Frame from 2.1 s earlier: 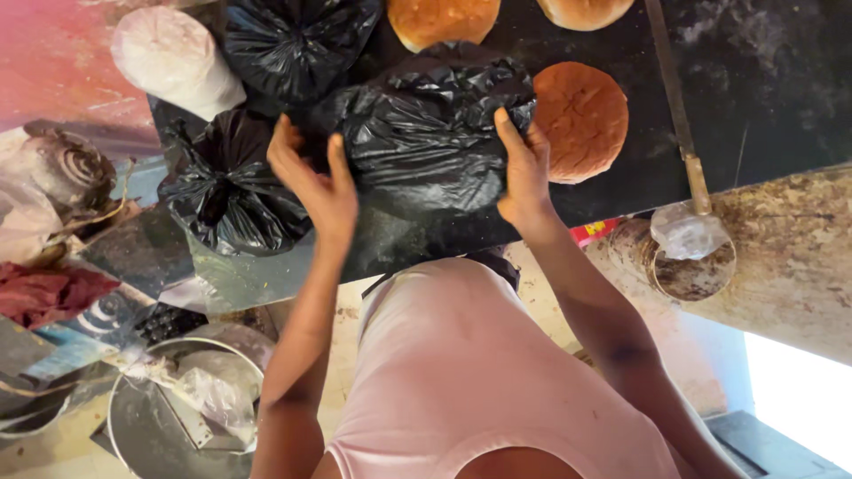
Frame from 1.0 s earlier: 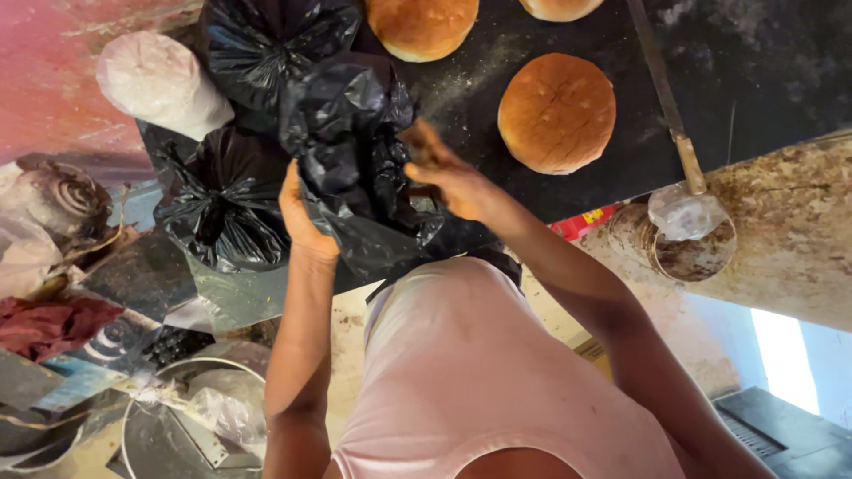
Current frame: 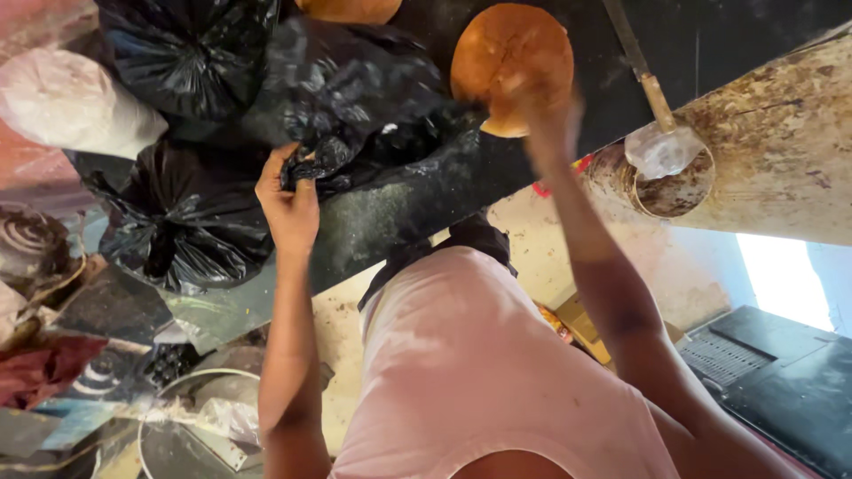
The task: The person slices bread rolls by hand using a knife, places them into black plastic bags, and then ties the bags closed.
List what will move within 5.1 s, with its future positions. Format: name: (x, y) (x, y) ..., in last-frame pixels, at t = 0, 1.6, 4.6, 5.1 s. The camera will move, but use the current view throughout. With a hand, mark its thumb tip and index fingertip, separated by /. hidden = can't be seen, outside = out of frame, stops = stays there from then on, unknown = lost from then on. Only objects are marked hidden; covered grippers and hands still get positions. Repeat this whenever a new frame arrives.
black plastic bag: (357, 109) (314, 81) (334, 173) (321, 162)
round bread bun: (511, 67) (401, 133) (349, 167) (349, 167)
round bread bun: (349, 8) (349, 8) (320, 159) (327, 150)
left hand: (307, 164)/(303, 148) (339, 182)/(315, 143) (272, 158)/(270, 148) (291, 155)/(274, 145)
right hand: (515, 86)/(533, 62) (422, 102)/(429, 85) (359, 135)/(364, 116) unknown

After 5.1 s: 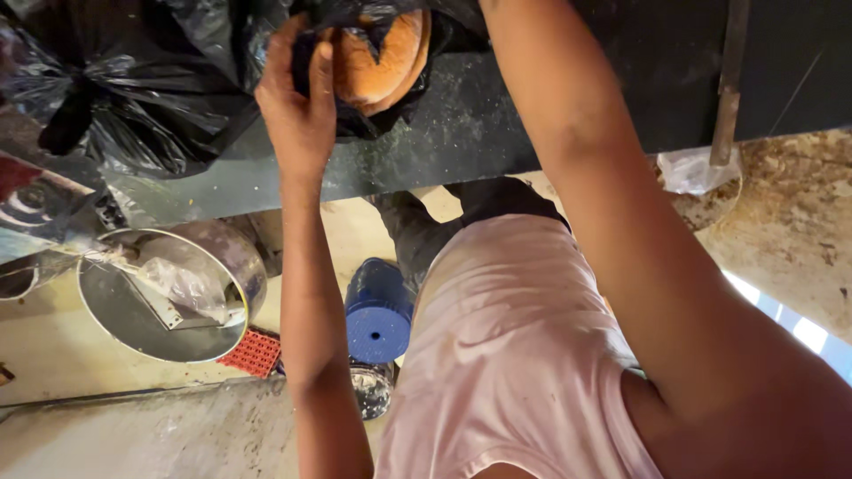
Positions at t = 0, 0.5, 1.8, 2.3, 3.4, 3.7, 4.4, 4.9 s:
black plastic bag: (359, 67) (331, 66) (331, 48) (388, 131) (445, 157) (460, 168) (448, 169) (446, 168)
round bread bun: (406, 82) (406, 82) (364, 97) (442, 158) hidden hidden hidden hidden
round bread bun: (375, 59) (375, 59) (319, 65) (406, 124) hidden hidden hidden hidden
round bread bun: hidden hidden (258, 2) (341, 95) hidden hidden hidden hidden
left hand: (322, 42)/(302, 17) (345, 17)/(343, 11) outside (223, 103)/(194, 34) (424, 168)/(444, 131) (430, 158)/(436, 132) (419, 140)/(425, 125) (414, 132)/(411, 105)

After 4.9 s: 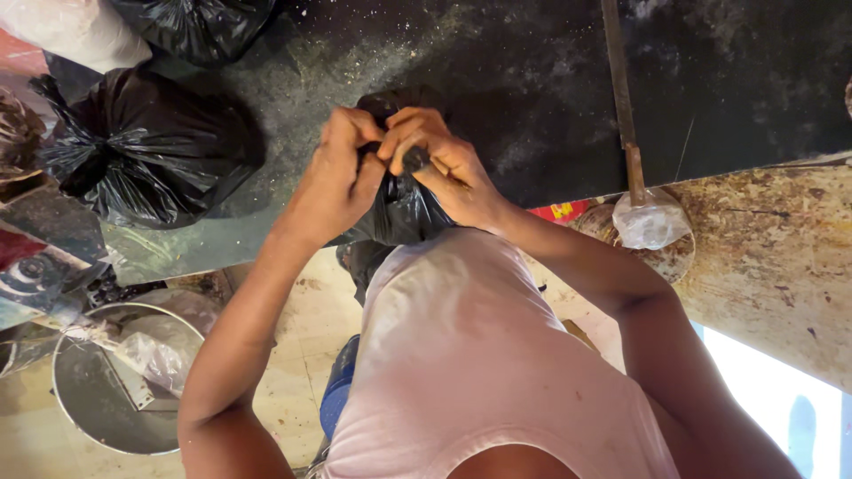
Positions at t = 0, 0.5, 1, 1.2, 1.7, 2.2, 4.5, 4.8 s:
black plastic bag: (399, 180) (427, 157) (452, 138) (454, 132) (463, 140) (461, 138) (750, 39) hidden
long knife with wooden handle: (622, 93) (622, 93) (622, 93) (622, 93) (622, 93) (622, 93) (622, 93) (707, 86)
left hand: (372, 157)/(366, 133) (371, 158)/(385, 160) (430, 126)/(443, 128) (440, 118)/(441, 115) (441, 123)/(438, 116) (447, 113)/(433, 115) (689, 104)/(714, 48) (429, 131)/(402, 109)
right hand: (404, 172)/(401, 168) (465, 216)/(442, 213) (470, 80)/(457, 79) (460, 78)/(456, 50) (457, 129)/(455, 116) (461, 130)/(459, 110) (650, 50)/(689, 19) (599, 63)/(617, 24)

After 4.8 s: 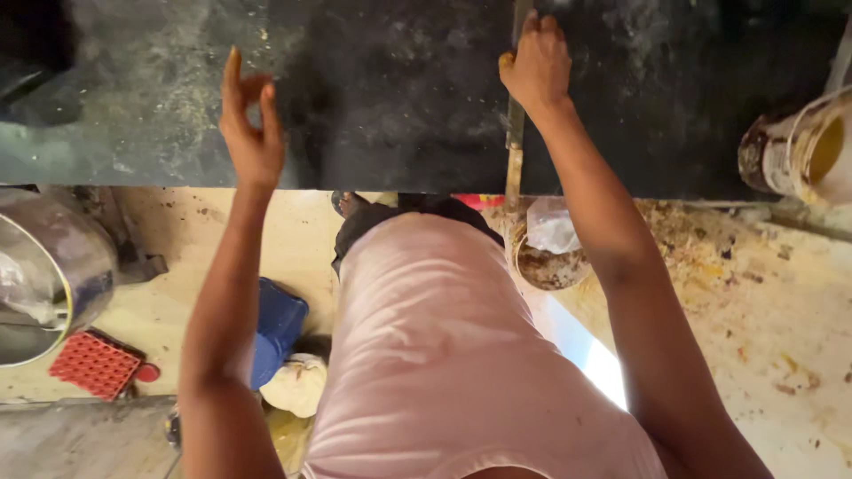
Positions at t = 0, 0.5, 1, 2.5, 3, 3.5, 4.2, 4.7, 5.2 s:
long knife with wooden handle: (516, 106) (610, 92) hidden hidden hidden (377, 211) (416, 169) stops
knotted black plastic bag: outside outside outside outside outside outside outside outside (116, 156)
left hand: (270, 85)/(232, 50) (291, 140)/(261, 115) (282, 112)/(242, 90) unknown
right hand: (511, 56)/(535, 14) (613, 23)/(617, 21) (435, 85)/(434, 66) unknown

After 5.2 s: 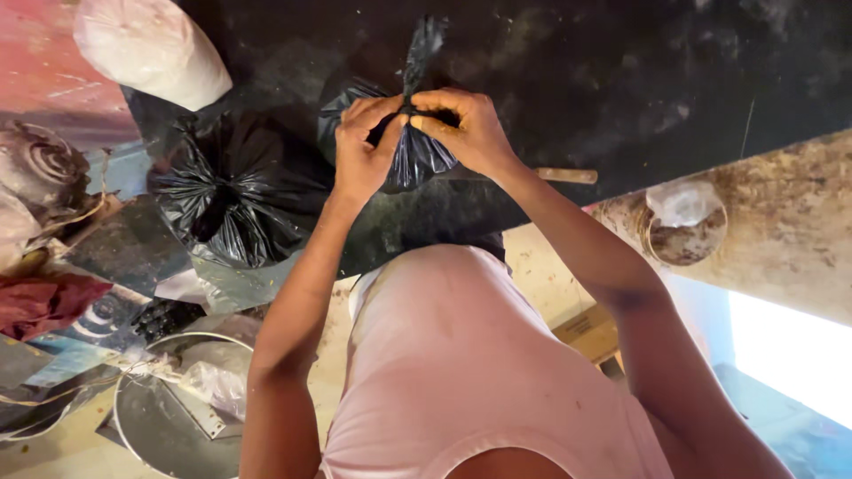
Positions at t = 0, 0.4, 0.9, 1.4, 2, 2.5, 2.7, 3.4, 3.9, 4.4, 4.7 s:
knotted black plastic bag: (393, 126) (406, 123) (416, 111) (434, 96) (431, 96) (452, 108) (471, 123) (485, 136) (474, 139) (512, 117) (511, 107)
left hand: (402, 120)/(401, 101) (411, 130)/(414, 123) (427, 124)/(419, 113) (436, 102)/(435, 94) (443, 115)/(436, 108) (438, 112)/(438, 101) (442, 103)/(447, 89) (458, 119)/(464, 108) (475, 144)/(459, 122) (471, 140)/(508, 120) (487, 128)/(507, 98)
right hand: (415, 123)/(415, 100) (431, 123)/(430, 107) (425, 91)/(423, 78) (476, 127)/(468, 106) (477, 94)/(467, 58) (459, 100)/(452, 89) (464, 89)/(460, 77) (484, 101)/(481, 82) (488, 130)/(488, 110) (546, 83)/(532, 53) (536, 78)/(523, 40)

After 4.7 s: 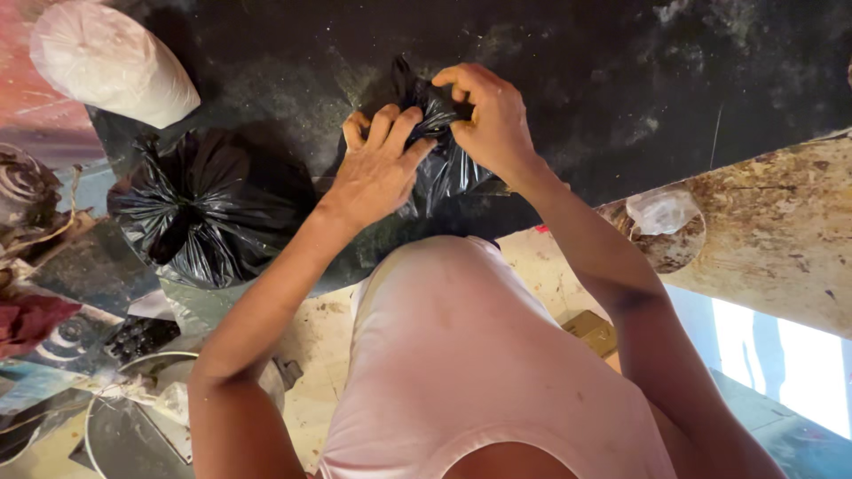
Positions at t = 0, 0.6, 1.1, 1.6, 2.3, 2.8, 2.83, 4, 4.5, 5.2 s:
long knife with wooden handle: (447, 190) (447, 190) (447, 190) (447, 190) (507, 182) (512, 148) (514, 147) (554, 135) (554, 162) (548, 163)
knotted black plastic bag: (419, 153) (421, 149) (383, 94) (300, 31) (335, 73) stops
long bread roll: hidden (452, 148) (411, 25) (357, 87) (322, 76) (429, 127) (437, 127) (481, 100) (470, 95) (470, 87)
left hand: (414, 166)/(432, 137) (373, 219)/(365, 205) (322, 98)/(314, 88) (337, 115)/(320, 84) (306, 85)/(302, 65) (394, 109)/(421, 95) (403, 110)/(430, 97) (451, 71)/(444, 36) (438, 56)/(445, 33) (423, 37)/(443, 35)
right hand: (463, 117)/(442, 82) (523, 88)/(508, 68) (464, 13)/outside (425, 138)/(425, 103) (543, 197)/(549, 188) (514, 200)/(521, 156) (512, 202)/(519, 156) (537, 205)/(547, 157) (534, 204)/(543, 158) (530, 206)/(535, 158)

